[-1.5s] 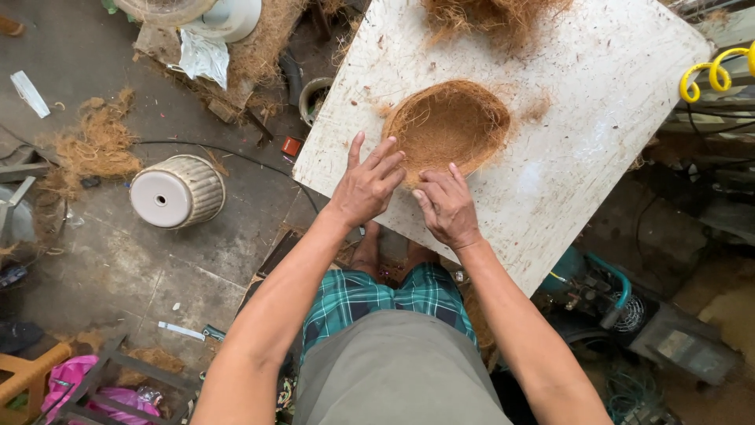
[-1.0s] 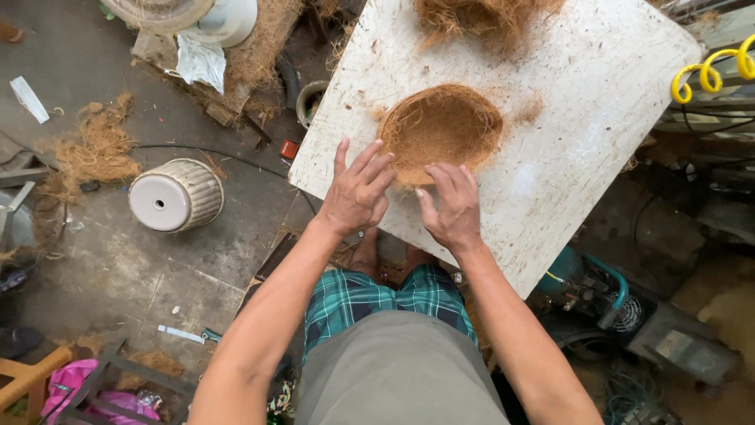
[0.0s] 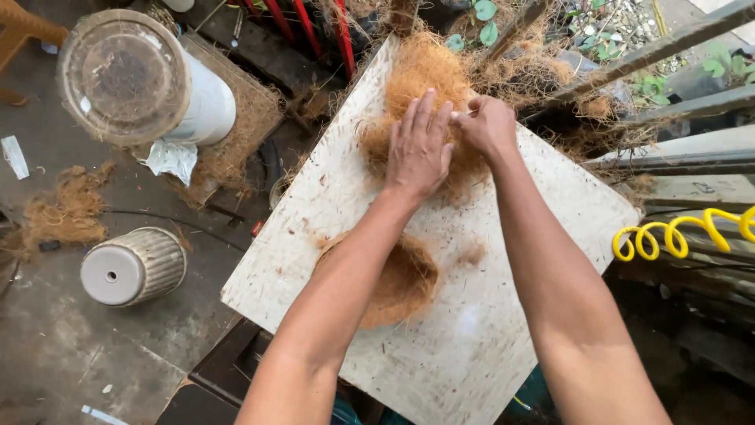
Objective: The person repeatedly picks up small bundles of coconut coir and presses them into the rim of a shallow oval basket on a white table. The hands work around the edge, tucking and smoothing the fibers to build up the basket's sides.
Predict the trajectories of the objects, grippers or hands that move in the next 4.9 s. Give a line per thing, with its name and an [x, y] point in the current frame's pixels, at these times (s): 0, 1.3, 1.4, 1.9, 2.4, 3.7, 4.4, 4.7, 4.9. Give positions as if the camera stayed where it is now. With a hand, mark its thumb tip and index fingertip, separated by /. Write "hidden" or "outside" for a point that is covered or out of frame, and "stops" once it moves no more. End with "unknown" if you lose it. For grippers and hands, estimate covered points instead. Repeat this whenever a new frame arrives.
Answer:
small tuft of coconut coir: hidden [530, 192] [553, 196] [510, 273] [369, 329] [369, 335] [367, 337] [373, 340] hidden
left hand: [446, 144]/[447, 108] [468, 168]/[469, 173] [436, 144]/[438, 145] [455, 227]/[452, 190] [354, 331]/[354, 307] [352, 356]/[365, 337] [361, 344]/[363, 341] [353, 353]/[361, 341] [347, 380]/[351, 342]
right hand: [455, 121]/[463, 109] [535, 182]/[534, 187] [561, 186]/[565, 187] [520, 270]/[524, 268] [388, 327]/[391, 317] [380, 335]/[376, 339] [368, 344]/[372, 336] [388, 340]/[384, 327] [471, 306]/[465, 294]

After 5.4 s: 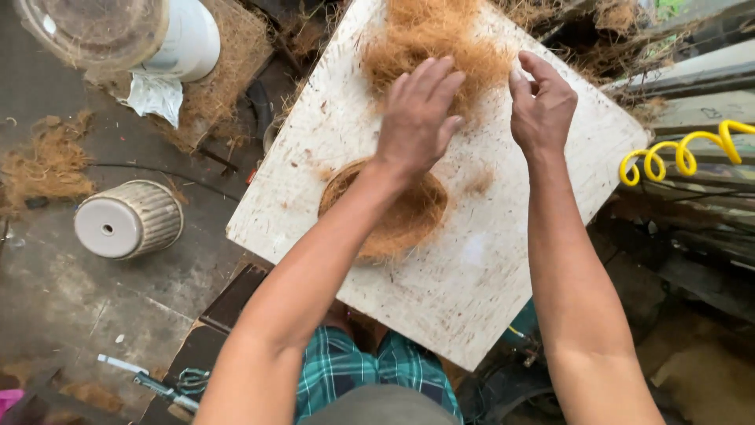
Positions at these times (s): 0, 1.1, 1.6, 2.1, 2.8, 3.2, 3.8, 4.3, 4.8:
small tuft of coconut coir: hidden [546, 79] [573, 168] [489, 187] [432, 248] [403, 250] [405, 249] [409, 246] hidden
left hand: [462, 118]/[464, 74] [462, 83]/[464, 83] [527, 135]/[523, 109] [477, 190]/[478, 172] [375, 192]/[387, 174] [395, 272]/[394, 262] [396, 259]/[391, 261] [405, 261]/[402, 248] [391, 265]/[376, 244]
right hand: [515, 71]/[521, 53] [556, 76]/[553, 72] [584, 171]/[588, 152] [506, 193]/[510, 182] [444, 254]/[442, 243] [411, 254]/[421, 246] [419, 247]/[427, 245] [422, 243]/[431, 243] [463, 236]/[464, 237]

